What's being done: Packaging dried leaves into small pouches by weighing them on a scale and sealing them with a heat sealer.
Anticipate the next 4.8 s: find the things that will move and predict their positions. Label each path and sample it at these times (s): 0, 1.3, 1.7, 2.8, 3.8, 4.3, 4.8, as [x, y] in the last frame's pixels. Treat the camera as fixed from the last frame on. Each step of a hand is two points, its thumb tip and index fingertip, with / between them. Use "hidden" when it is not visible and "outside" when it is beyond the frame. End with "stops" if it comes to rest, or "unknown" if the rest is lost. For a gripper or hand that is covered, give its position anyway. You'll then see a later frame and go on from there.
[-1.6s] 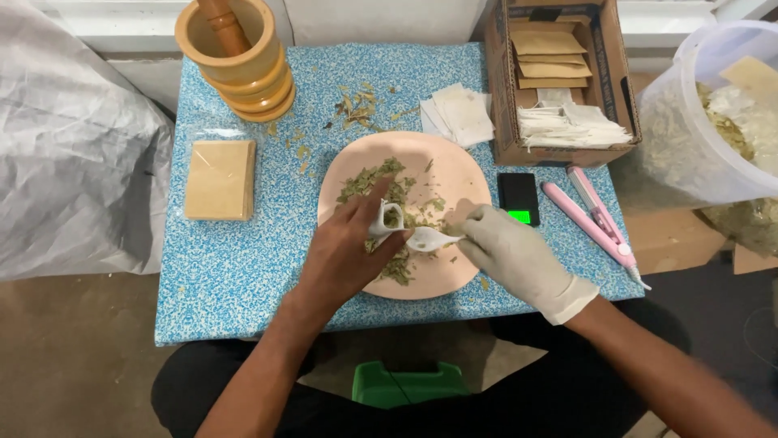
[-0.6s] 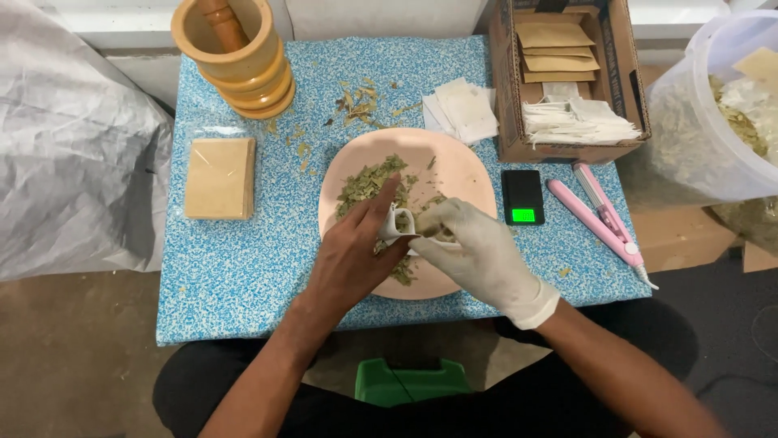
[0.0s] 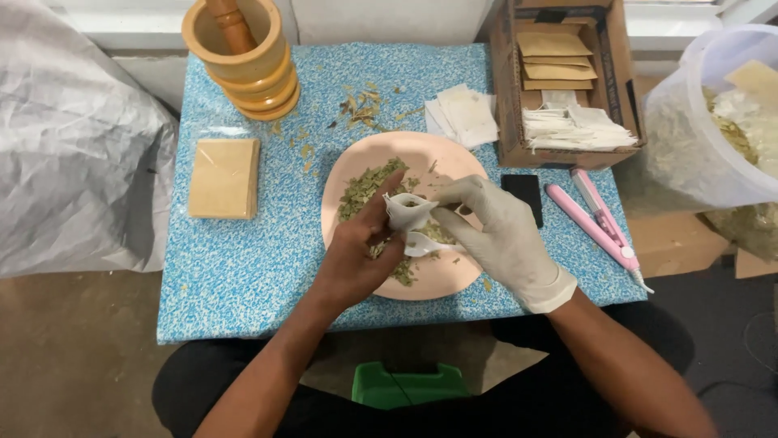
white filter pouch: [408, 212] [522, 170] [536, 185] [536, 184] [540, 179] [534, 183] [532, 199]
left hand: [401, 235]/[397, 172] [379, 207]/[351, 141] [377, 203]/[359, 149] [383, 210]/[370, 156] [382, 208]/[376, 159] stops
right hand: [435, 212]/[429, 197] [539, 167]/[544, 156] [554, 184]/[559, 171] [553, 188]/[558, 171] [560, 178]/[562, 169] [551, 187]/[554, 170] [552, 207]/[548, 195]

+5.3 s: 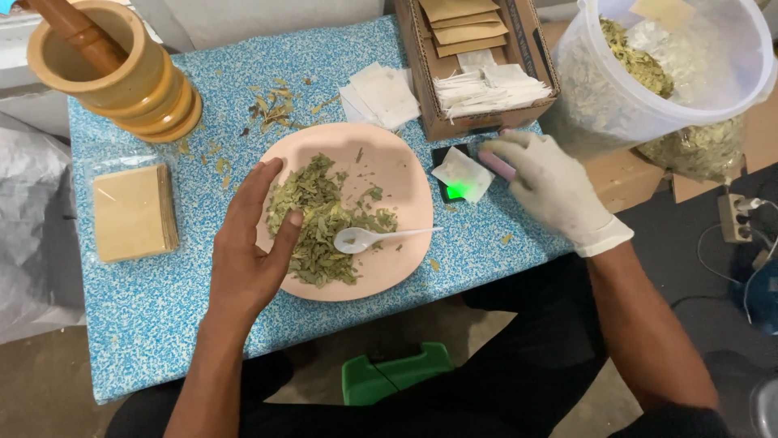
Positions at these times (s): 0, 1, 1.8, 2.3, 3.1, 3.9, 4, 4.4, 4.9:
white filter pouch: [463, 174] [461, 166] [350, 232] [335, 206] [301, 203] [318, 206] [318, 206] [320, 211] [326, 212]
white plastic spoon: [368, 238] [368, 238] [368, 238] [368, 238] [368, 239] [384, 169] [379, 174] [379, 177] [380, 195]
left hand: [296, 216]/[275, 162] [278, 216]/[253, 161] [369, 256]/[330, 179] [323, 224]/[315, 190] [287, 226]/[271, 166] [317, 238]/[298, 195] [317, 237]/[300, 194] [314, 239]/[302, 192] [317, 243]/[307, 197]
right hand: [519, 175]/[486, 148] [501, 170]/[484, 156] [366, 203]/[333, 207] [350, 217]/[351, 173] [381, 222]/[384, 220] [409, 173]/[401, 158] [407, 176]/[401, 162] [408, 181]/[400, 166] [406, 195]/[399, 184]

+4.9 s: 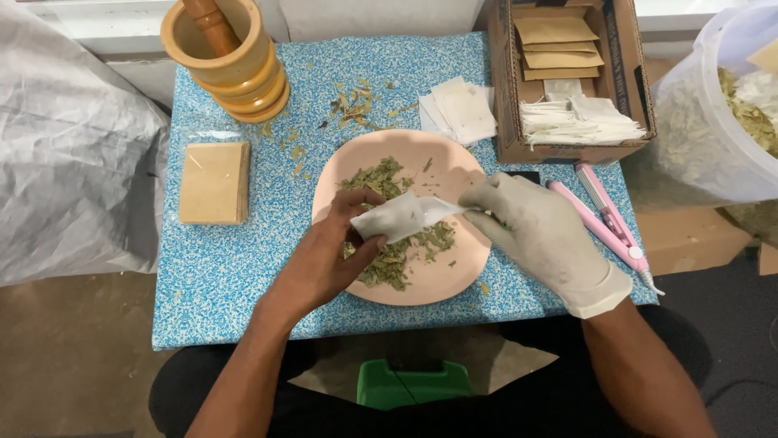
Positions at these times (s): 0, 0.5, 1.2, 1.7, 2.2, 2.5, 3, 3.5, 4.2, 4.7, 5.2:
white filter pouch: [390, 218] [393, 229] [377, 211] [380, 224] [370, 220] [347, 208] [363, 205] [371, 217] [369, 216] [383, 226] [372, 212]
white plastic spoon: [442, 209] [427, 229] [420, 218] [420, 227] [422, 225] [430, 215] [437, 218] [433, 218] [430, 224] [427, 232] [429, 220]
left hand: [378, 247]/[378, 200] [377, 217]/[389, 217] [345, 213]/[350, 176] [369, 220]/[364, 208] [355, 210]/[355, 196] [329, 200]/[328, 188] [342, 214]/[336, 197] [346, 220]/[349, 197] [344, 208]/[354, 190] [367, 221]/[374, 195] [348, 202]/[362, 184]
right hand: [472, 215]/[465, 203] [440, 228]/[438, 220] [436, 223]/[433, 210] [427, 231]/[424, 220] [435, 226]/[432, 219] [457, 221]/[451, 206] [460, 221]/[460, 213] [461, 224]/[458, 211] [458, 227]/[452, 214] [444, 235]/[442, 222] [456, 224]/[456, 217]

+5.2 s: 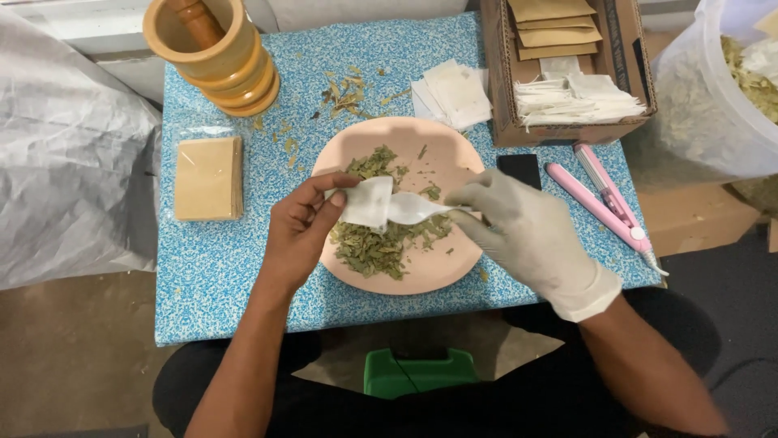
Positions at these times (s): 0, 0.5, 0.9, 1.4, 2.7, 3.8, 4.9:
white filter pouch: [366, 202] [362, 203] [374, 214] [376, 204] [378, 211] [374, 197] [523, 167]
white plastic spoon: [424, 208] [425, 211] [428, 213] [423, 214] [421, 217] [417, 239] [426, 240]
left hand: [341, 192]/[355, 173] [345, 194]/[350, 183] [365, 204]/[367, 196] [370, 212]/[369, 186] [370, 205]/[381, 256] [348, 194]/[349, 183] [288, 181]/[278, 152]
right hand: [452, 211]/[452, 203] [460, 213]/[458, 203] [455, 214]/[455, 208] [447, 216]/[444, 206] [423, 216]/[422, 204] [432, 239]/[438, 225] [529, 164]/[541, 150]

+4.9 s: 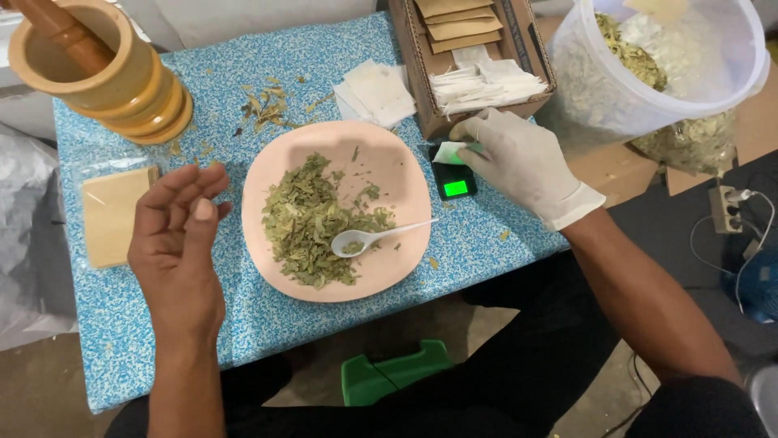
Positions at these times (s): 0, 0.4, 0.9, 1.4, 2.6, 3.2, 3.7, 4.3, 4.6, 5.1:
white filter pouch: [450, 153] [450, 154] [451, 154] [452, 151] [358, 233] [328, 212] [344, 226] [335, 214] [336, 216] [336, 229]
left hand: [207, 203]/[191, 174] [212, 204]/[198, 176] [224, 205]/[212, 178] [231, 204]/[224, 179] [349, 247]/[359, 231] [309, 221]/[323, 207] [322, 228]/[327, 218] [306, 225]/[308, 215] [309, 227]/[300, 218] [329, 237]/[319, 198]
right hand: [454, 149]/[463, 135] [457, 151]/[462, 133] [458, 152]/[462, 130] [463, 146]/[466, 140] [357, 197]/[351, 186] [508, 184]/[529, 157] [423, 222]/[429, 189] [348, 257]/[356, 171] [341, 220]/[335, 206] [327, 222]/[328, 219]

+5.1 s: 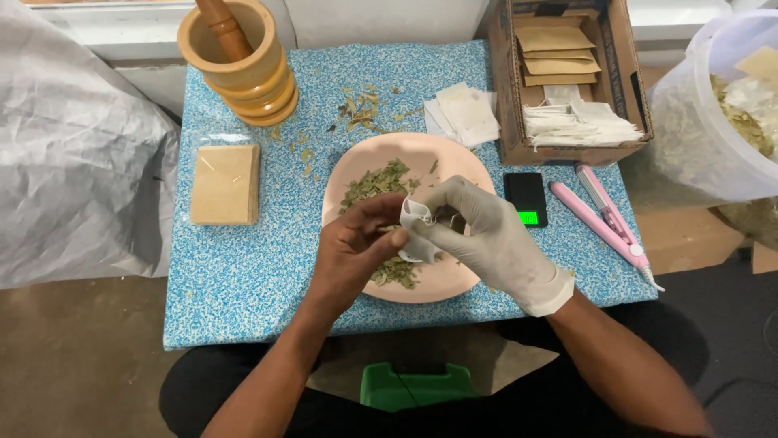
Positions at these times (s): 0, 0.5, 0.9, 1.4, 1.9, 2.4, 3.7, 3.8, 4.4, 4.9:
white filter pouch: [417, 231] [407, 224] [409, 239] [419, 224] [406, 206] [397, 202] [409, 217] [411, 219] [421, 235] [425, 239]
pink heat sealer: [604, 221] [604, 221] [604, 221] [604, 221] [604, 221] [608, 210] [441, 179] [441, 178] [459, 196] [454, 200]
left hand: [410, 237]/[404, 200] [396, 224]/[382, 185] [401, 229]/[404, 192] [405, 227]/[415, 214] [403, 230]/[404, 208] [396, 227]/[387, 187] [388, 210]/[399, 194] [396, 216]/[402, 191] [406, 236]/[399, 185] [410, 240]/[411, 196]
right hand: [412, 223]/[413, 221] [450, 188]/[430, 174] [421, 226]/[414, 211] [444, 212]/[433, 159] [584, 202]/[603, 173] [605, 231]/[614, 205] [452, 219]/[429, 181] [453, 219]/[426, 182] [454, 235]/[447, 213] [451, 242]/[438, 205]

